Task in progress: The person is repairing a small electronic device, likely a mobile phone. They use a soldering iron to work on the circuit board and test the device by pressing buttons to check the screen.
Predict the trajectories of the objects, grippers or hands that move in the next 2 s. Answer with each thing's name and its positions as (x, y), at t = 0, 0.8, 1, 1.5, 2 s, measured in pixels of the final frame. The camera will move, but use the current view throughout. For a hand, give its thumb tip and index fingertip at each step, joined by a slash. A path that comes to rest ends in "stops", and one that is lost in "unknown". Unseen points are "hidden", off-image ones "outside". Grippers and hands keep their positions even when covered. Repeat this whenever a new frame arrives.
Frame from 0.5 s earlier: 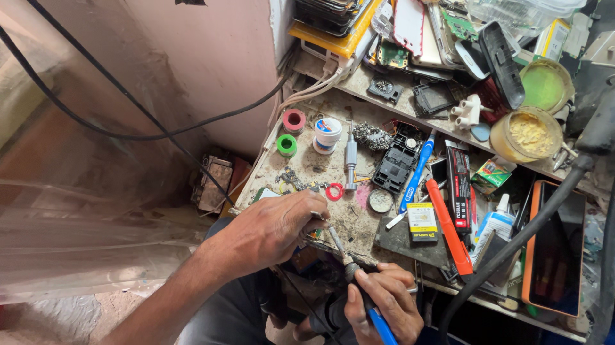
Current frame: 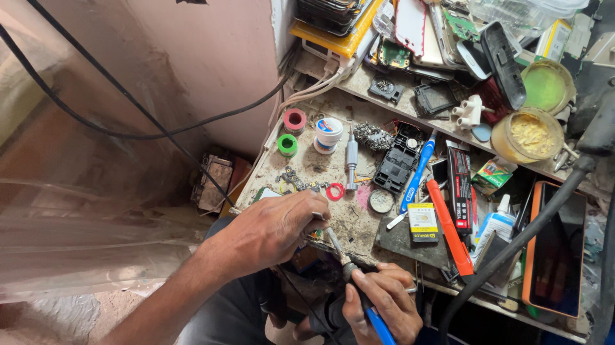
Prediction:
blue-handled soldering iron: (361, 292) (364, 293) (367, 294) (368, 309) (380, 314)
metal tweezers: (316, 214) (317, 213) (316, 213) (279, 207) hidden
left hand: (313, 231)/(323, 213) (309, 229)/(323, 213) (312, 231)/(322, 212) (299, 219)/(294, 201) (313, 199)/(317, 192)
right hand: (348, 285)/(359, 273) (351, 285)/(361, 274) (357, 287)/(367, 276) (352, 311)/(361, 303) (367, 313)/(376, 306)

